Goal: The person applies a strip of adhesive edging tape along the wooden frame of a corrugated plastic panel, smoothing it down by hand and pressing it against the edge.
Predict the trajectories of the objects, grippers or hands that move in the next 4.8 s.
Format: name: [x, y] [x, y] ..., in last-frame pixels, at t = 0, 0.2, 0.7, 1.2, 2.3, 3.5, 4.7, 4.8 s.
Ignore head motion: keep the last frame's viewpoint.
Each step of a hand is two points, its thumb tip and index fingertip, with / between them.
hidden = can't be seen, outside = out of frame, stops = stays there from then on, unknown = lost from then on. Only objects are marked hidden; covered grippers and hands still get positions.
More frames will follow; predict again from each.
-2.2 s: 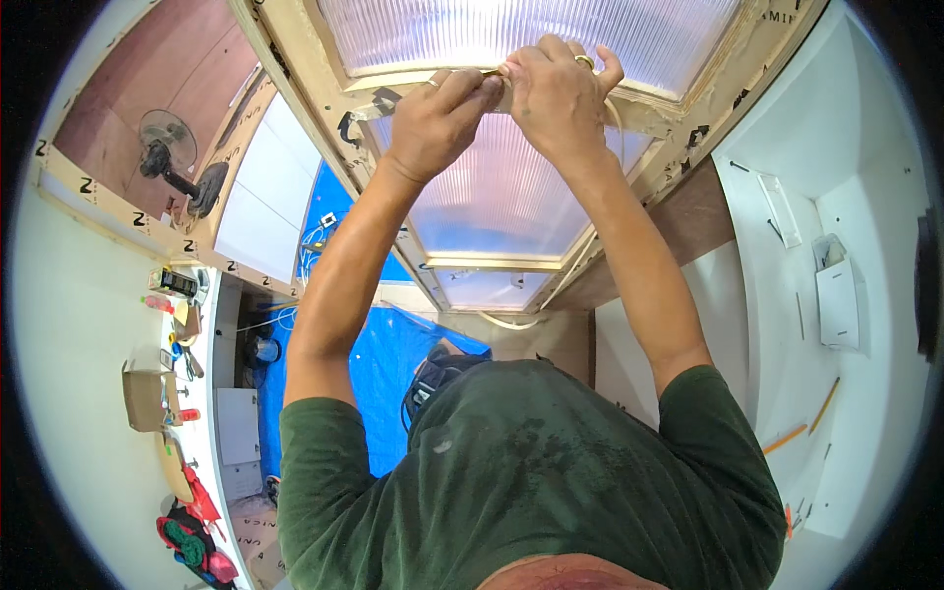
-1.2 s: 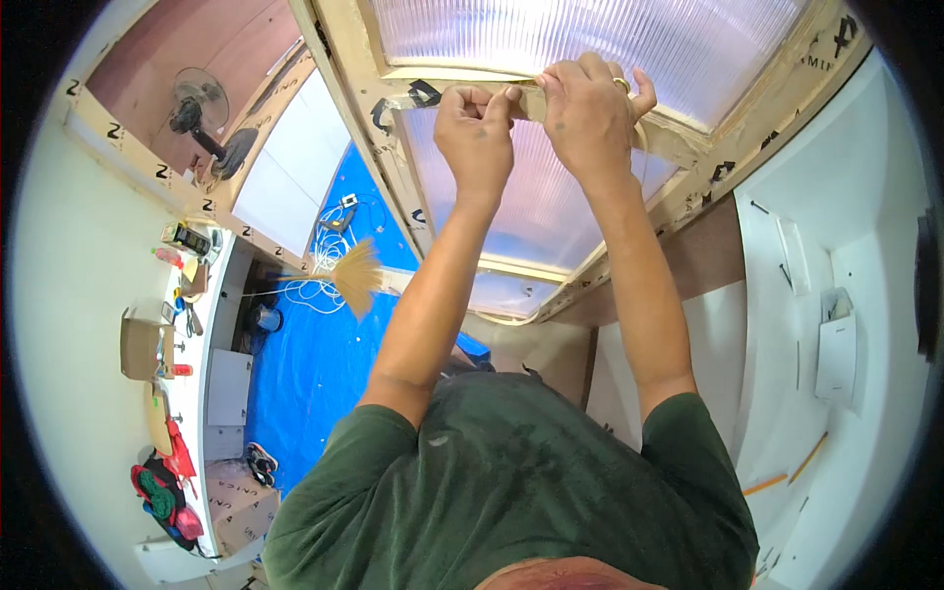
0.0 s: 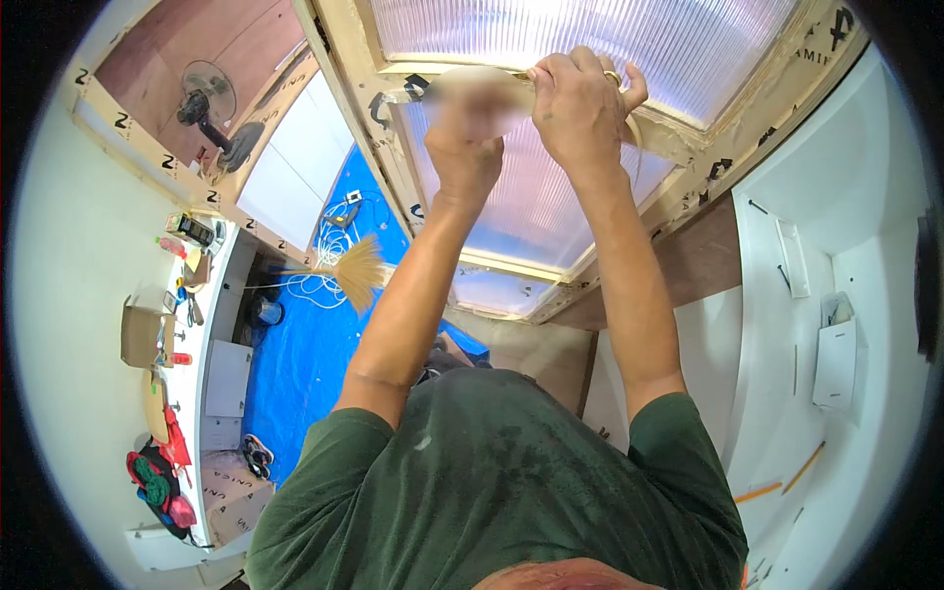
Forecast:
left hand: [492, 98]/[487, 83] [493, 104]/[509, 82] [482, 94]/[504, 81] [479, 103]/[490, 92] [476, 110]/[485, 97] [452, 102]/[466, 88] stops

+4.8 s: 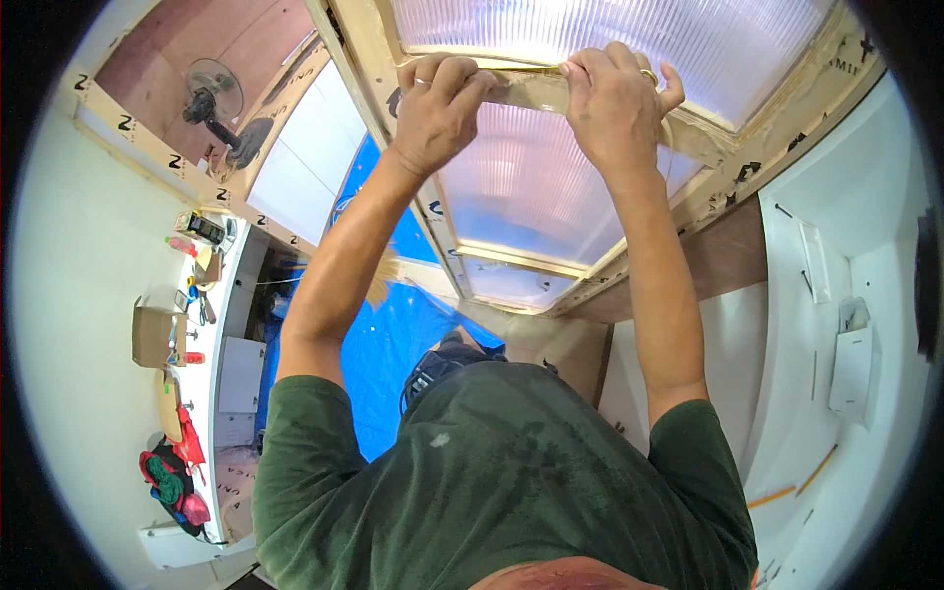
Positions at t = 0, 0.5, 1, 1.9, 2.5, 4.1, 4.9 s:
left hand: [472, 91]/[492, 81] [486, 94]/[504, 84] [479, 99]/[496, 87] [483, 95]/[498, 86] [486, 105]/[506, 90] [437, 92]/[463, 74] [468, 73]/[459, 78]

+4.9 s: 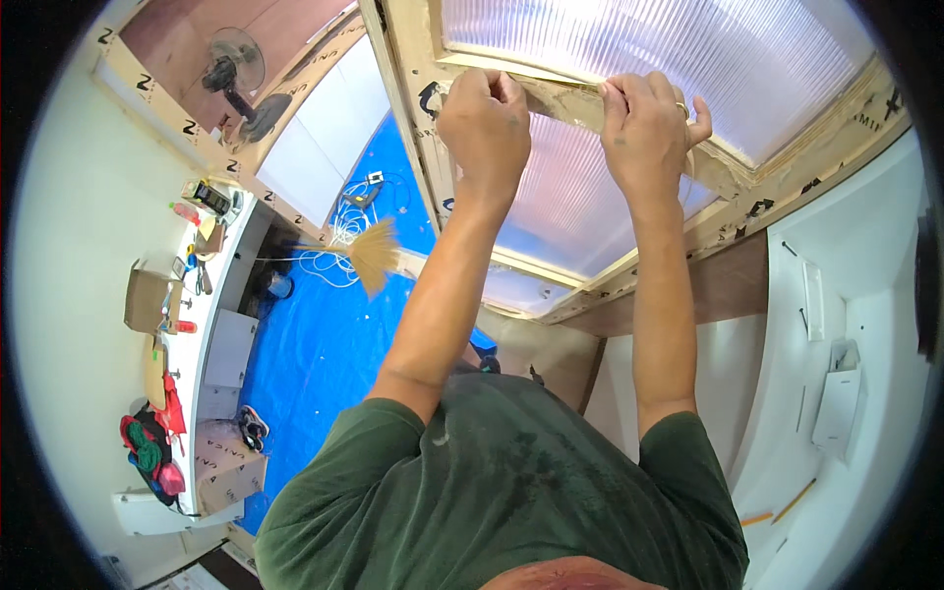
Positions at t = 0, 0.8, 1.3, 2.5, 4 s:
left hand: [505, 78]/[496, 80] [495, 79]/[487, 75] [439, 82]/[433, 65] [419, 32]/[409, 33] [465, 74]/[444, 63]

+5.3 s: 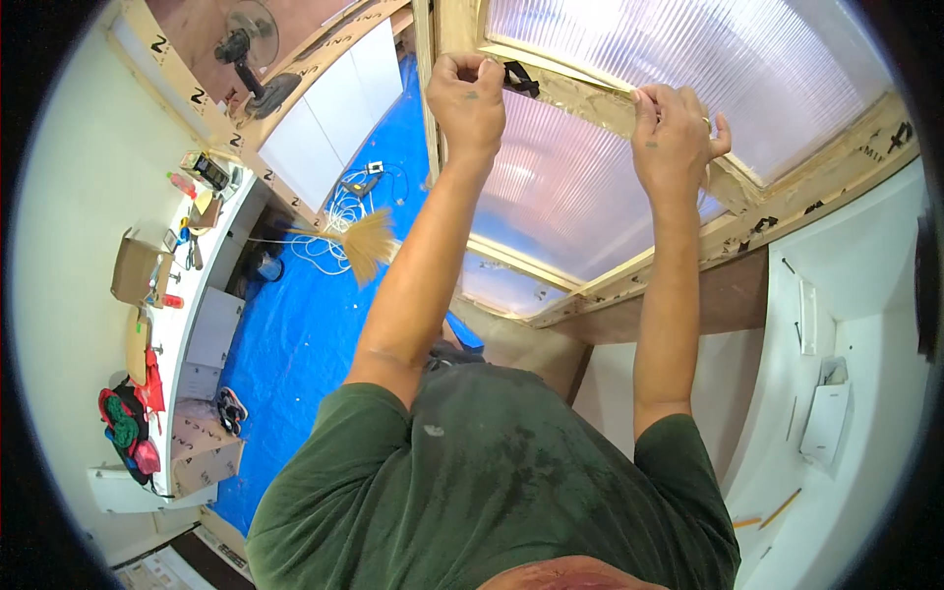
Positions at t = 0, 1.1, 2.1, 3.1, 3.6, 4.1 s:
left hand: [489, 62]/[483, 61] [495, 80]/[492, 74] [489, 75]/[488, 65] [540, 83]/[529, 82] [528, 84]/[522, 94] [506, 69]/[510, 54]

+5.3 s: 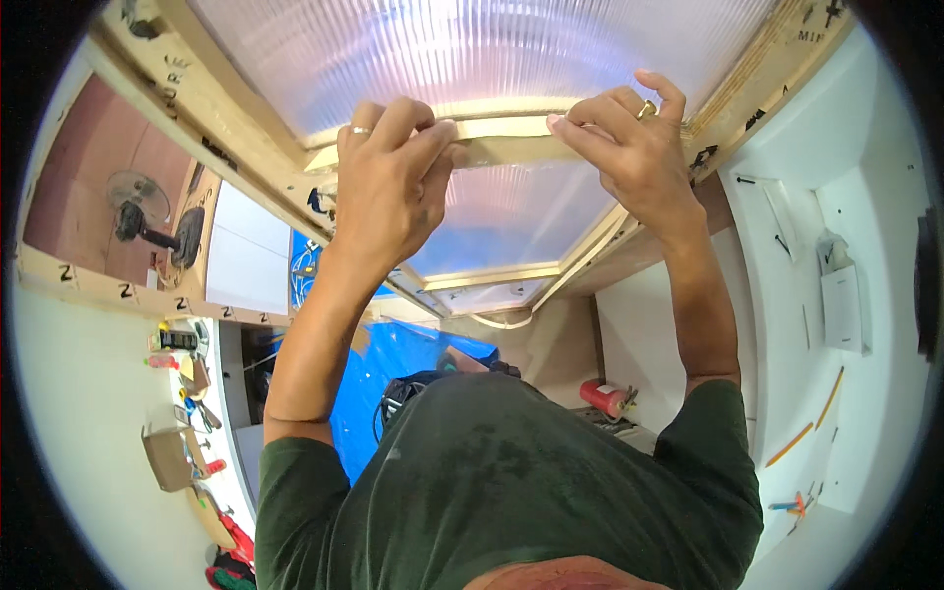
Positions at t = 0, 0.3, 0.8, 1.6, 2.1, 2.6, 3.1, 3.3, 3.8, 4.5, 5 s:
cream edging tape strip: [528, 127] [534, 125] [530, 128] [596, 116] [620, 125] [630, 125] [630, 124] [632, 130] [614, 115] [625, 121] [640, 129]
left hand: [437, 150]/[451, 130] [447, 148]/[464, 130] [488, 159]/[502, 122] [536, 141]/[546, 124] [555, 132]/[549, 128] [552, 126]/[547, 131] [541, 137]/[547, 134] [540, 136]/[550, 132] stops
right hand: [578, 136]/[559, 129] [579, 138]/[562, 124] [573, 140]/[554, 132] [643, 147]/[615, 117] [609, 154]/[619, 131] [594, 166]/[584, 149] [575, 139]/[571, 129] [573, 153]/[576, 145] [621, 143]/[611, 127] [596, 141]/[597, 136] [610, 140]/[611, 128]

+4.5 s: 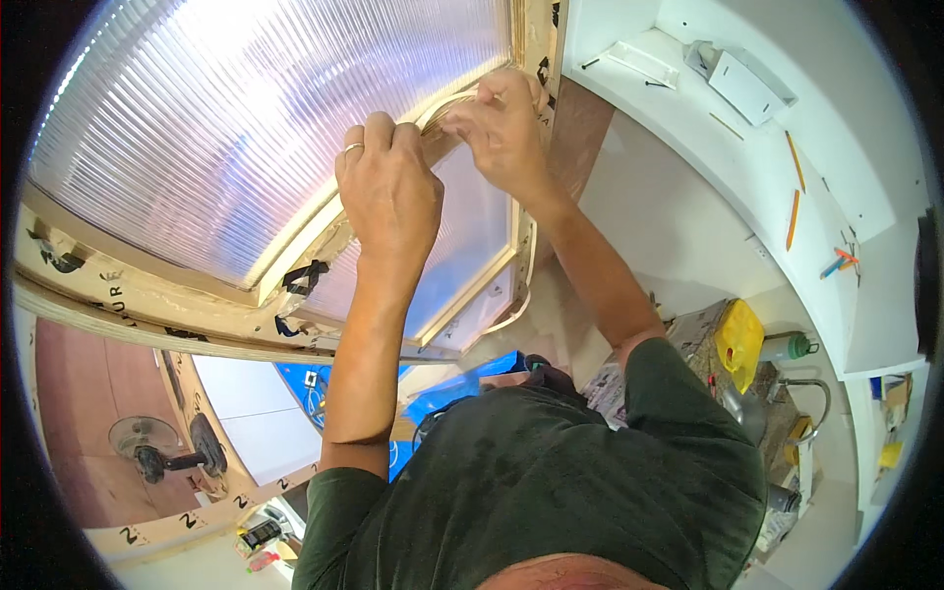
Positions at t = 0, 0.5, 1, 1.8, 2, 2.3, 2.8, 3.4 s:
cream edging tape strip: [462, 96] [476, 92] [492, 97] [490, 100] [488, 98] [485, 102] [477, 102] [476, 76]
left hand: [410, 149]/[412, 145] [410, 149]/[412, 144] [407, 149]/[411, 153] [405, 148]/[409, 141] [407, 150]/[409, 149] [417, 143]/[415, 145] [433, 121]/[428, 110] [440, 102]/[431, 116]
right hand: [453, 127]/[451, 123] [462, 118]/[456, 109] [517, 87]/[515, 78] [514, 103]/[511, 99] [550, 95]/[544, 84] [503, 105]/[496, 85] [497, 108]/[496, 104] [487, 114]/[482, 86]

